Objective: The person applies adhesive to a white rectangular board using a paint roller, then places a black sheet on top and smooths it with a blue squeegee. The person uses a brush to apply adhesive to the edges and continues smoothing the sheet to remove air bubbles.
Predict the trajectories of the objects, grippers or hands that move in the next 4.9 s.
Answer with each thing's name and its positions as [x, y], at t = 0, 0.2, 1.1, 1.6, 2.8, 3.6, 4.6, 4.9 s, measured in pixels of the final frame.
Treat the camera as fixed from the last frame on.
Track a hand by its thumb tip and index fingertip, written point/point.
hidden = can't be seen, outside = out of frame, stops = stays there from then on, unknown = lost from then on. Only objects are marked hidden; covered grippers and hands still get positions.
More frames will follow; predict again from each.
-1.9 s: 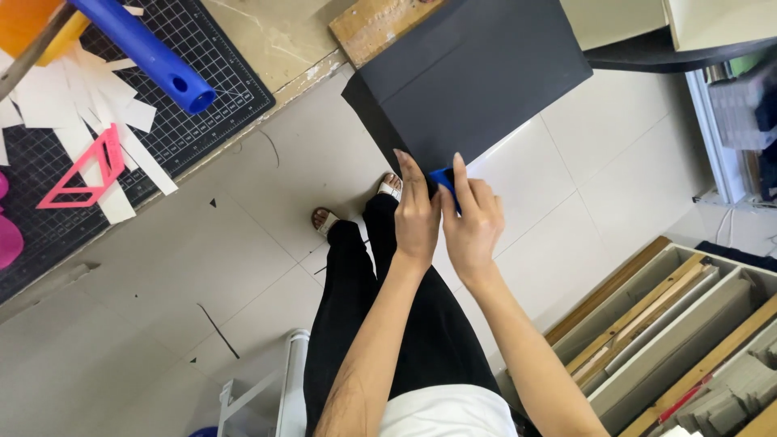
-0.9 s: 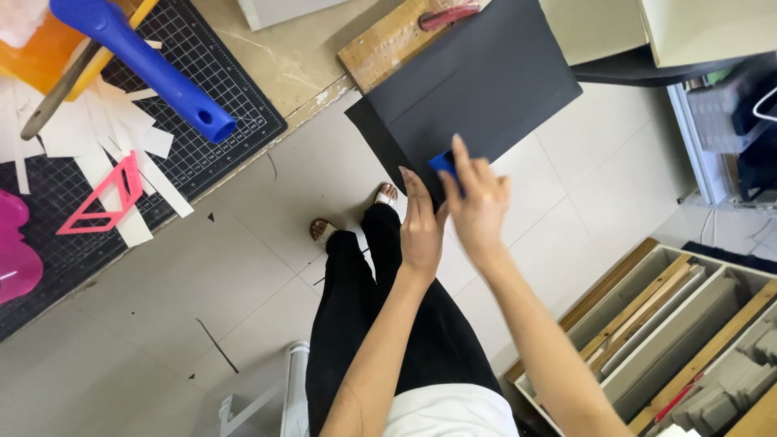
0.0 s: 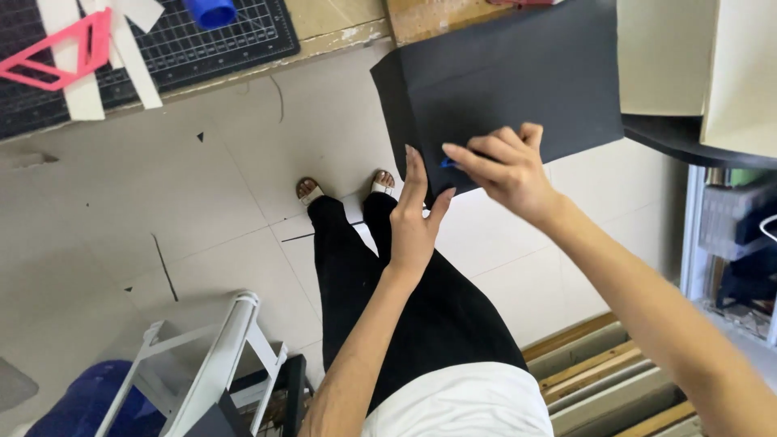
blue squeegee: [450, 161] [448, 99] [412, 153] [519, 78] [437, 171] [567, 185] [512, 206] [521, 194]
white box covered with black sheet: [504, 95] [502, 103] [503, 96] [512, 102] [522, 104] [519, 112] [446, 142] [443, 138]
left hand: [451, 191]/[416, 152] [450, 191]/[413, 154] [447, 190]/[409, 152] [414, 154]/[406, 121] [447, 107]/[430, 100] [465, 136]/[407, 84] [458, 188]/[537, 145] [457, 189]/[538, 142]
right hand: [459, 148]/[446, 139] [451, 94]/[445, 77] [428, 149]/[405, 140] [514, 90]/[543, 51] [452, 185]/[460, 162] [572, 175]/[591, 188] [491, 201]/[497, 192] [499, 191]/[509, 176]

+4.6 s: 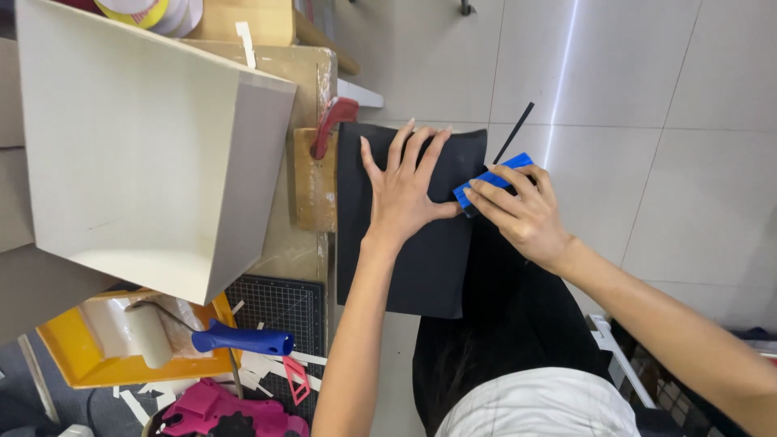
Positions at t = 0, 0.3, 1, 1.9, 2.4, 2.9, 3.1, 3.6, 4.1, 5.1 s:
blue squeegee: [493, 182] [484, 172] [462, 197] [475, 197] [492, 167] [486, 143] [479, 137] [543, 78] [523, 123] [552, 136]
left hand: [458, 209]/[447, 133] [458, 211]/[444, 133] [448, 215]/[433, 128] [450, 212]/[424, 131] [458, 221]/[425, 131] [463, 222]/[428, 132] [464, 222]/[429, 133] [508, 187]/[481, 161] [446, 254]/[403, 233] [650, 283]/[587, 246]
right hand: [476, 203]/[470, 195] [469, 193]/[459, 179] [442, 201]/[446, 178] [456, 207]/[450, 179] [487, 189]/[464, 181] [489, 169]/[466, 171] [487, 163]/[465, 171] [538, 53]/[523, 33] [506, 114]/[492, 94] [531, 112]/[518, 113]

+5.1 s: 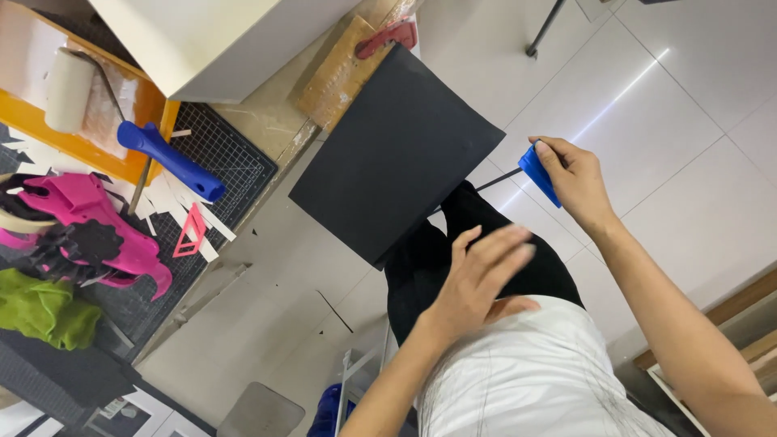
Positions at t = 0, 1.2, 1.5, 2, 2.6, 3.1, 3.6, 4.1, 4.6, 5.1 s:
blue squeegee: [540, 174] [505, 189] [506, 191] [534, 165] [553, 150] [530, 135] [562, 167] [382, 157] [265, 122] [265, 122]
white box covered with black sheet: [395, 155] [381, 159] [380, 158] [380, 161] [391, 169] [398, 161] [427, 149] [406, 144] [399, 150] [420, 135]
wooden glue brush: [142, 180] [142, 180] [142, 180] [142, 180] [142, 180] [142, 180] [142, 180] [142, 180] [141, 180] outside
left hand: [538, 305]/[519, 254] [372, 223]/[326, 222] [380, 178]/[327, 176] [393, 150]/[354, 132] [516, 201]/[521, 167] [426, 221]/[409, 200] [454, 207]/[390, 191] [428, 185]/[384, 170] [438, 186]/[442, 176] [441, 171]/[431, 144]
right hand: [541, 144]/[531, 139] [496, 162]/[493, 125] [489, 166]/[480, 128] [508, 149]/[483, 128] [518, 113]/[496, 109] [493, 107]/[485, 115] [526, 130]/[529, 107] [355, 180]/[340, 120] [180, 188]/[145, 174] outside

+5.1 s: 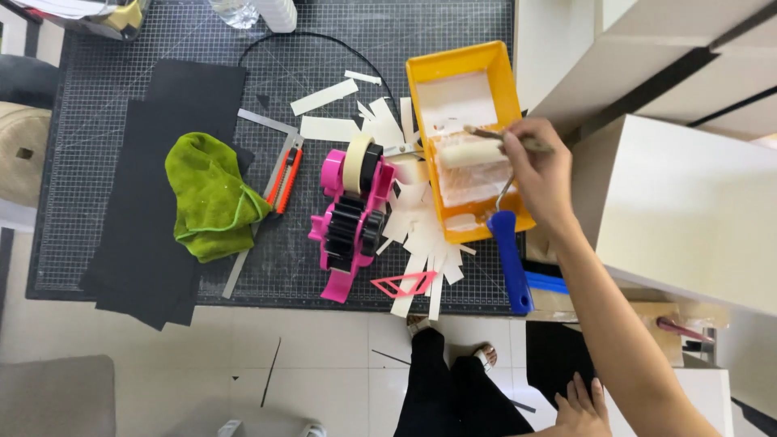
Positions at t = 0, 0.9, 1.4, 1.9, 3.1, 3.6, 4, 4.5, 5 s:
white box covered with black sheet: [643, 395] [641, 396] [643, 399] [664, 409] [674, 411] [664, 400] stops
wooden glue brush: [507, 138] [493, 179] [514, 196] [746, 374] outside outside outside outside [660, 369]
left hand: [602, 414]/[594, 381] [604, 419]/[598, 381] [619, 436]/[593, 371] [605, 393]/[592, 372] outside/[573, 418] outside/[553, 405] stops
right hand: [507, 136]/[506, 140] [482, 176]/[487, 180] [505, 190]/[512, 196] [732, 357]/[735, 365] outside outside outside outside [627, 375]/[635, 387]

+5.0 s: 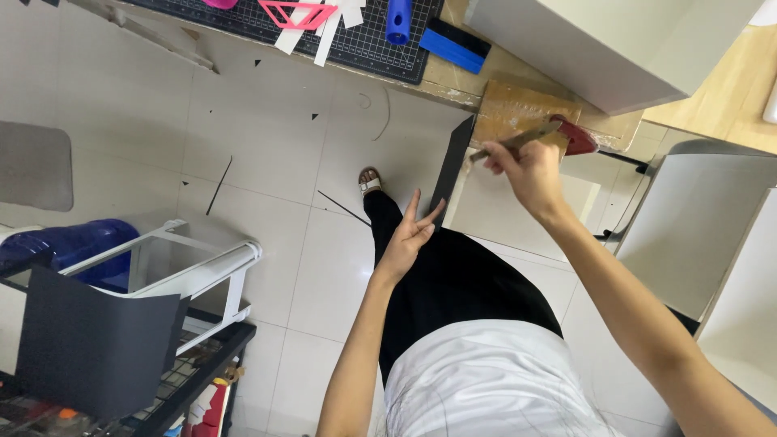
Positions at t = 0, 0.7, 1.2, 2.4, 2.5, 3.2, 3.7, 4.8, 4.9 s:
blue squeegee: [455, 46] [455, 46] [455, 46] [455, 46] [455, 46] [455, 46] [435, 55] [487, 145] [467, 152]
white box covered with black sheet: [517, 203] [517, 202] [517, 202] [516, 203] [513, 206] [499, 187] [510, 200] stops
wooden glue brush: [517, 140] [499, 143] [515, 126] [508, 143] [522, 125] outside outside hidden hidden
left hand: [430, 229]/[416, 189] [431, 228]/[415, 188] [431, 228]/[413, 188] [406, 209]/[413, 190] [408, 210]/[416, 191] [448, 190]/[456, 163] [453, 155]/[466, 142] [458, 187]/[451, 177] [460, 182]/[452, 173]
right hand: [484, 145]/[489, 161] [475, 151]/[484, 162] [475, 135]/[493, 146] [481, 146]/[489, 149] [489, 125]/[497, 126] outside [442, 72]/[447, 35] [484, 156]/[494, 112] [472, 161]/[471, 124]

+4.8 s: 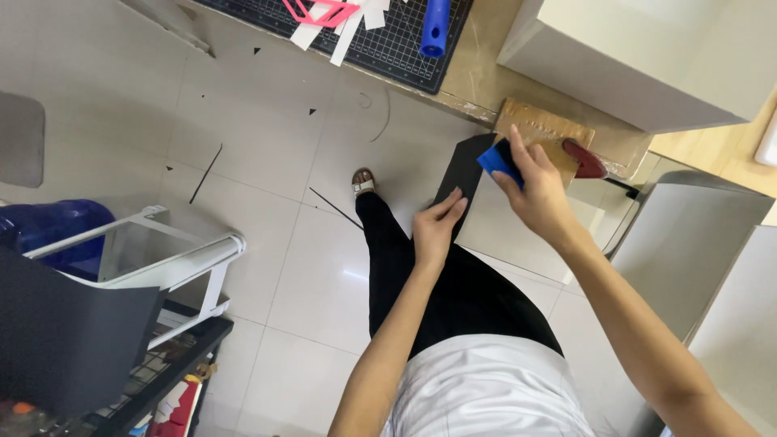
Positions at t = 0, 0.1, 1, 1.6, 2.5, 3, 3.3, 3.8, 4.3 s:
blue squeegee: [500, 163] [480, 168] [481, 169] [475, 177] [509, 171] [530, 177] [529, 177] [489, 164] [466, 197]
left hand: [467, 202]/[460, 191] [469, 198]/[461, 187] [467, 199]/[461, 189] [453, 232]/[449, 231] [461, 203]/[454, 196] [488, 156]/[482, 158] [498, 139]/[490, 143] [477, 225]/[465, 177] [481, 255]/[461, 193]
right hand: [496, 173]/[511, 130] [483, 177]/[487, 140] [486, 175]/[478, 154] [478, 184]/[473, 161] [506, 177]/[520, 149] [529, 178]/[559, 153] [529, 177]/[557, 153] [493, 169]/[502, 143] [481, 210]/[467, 192]

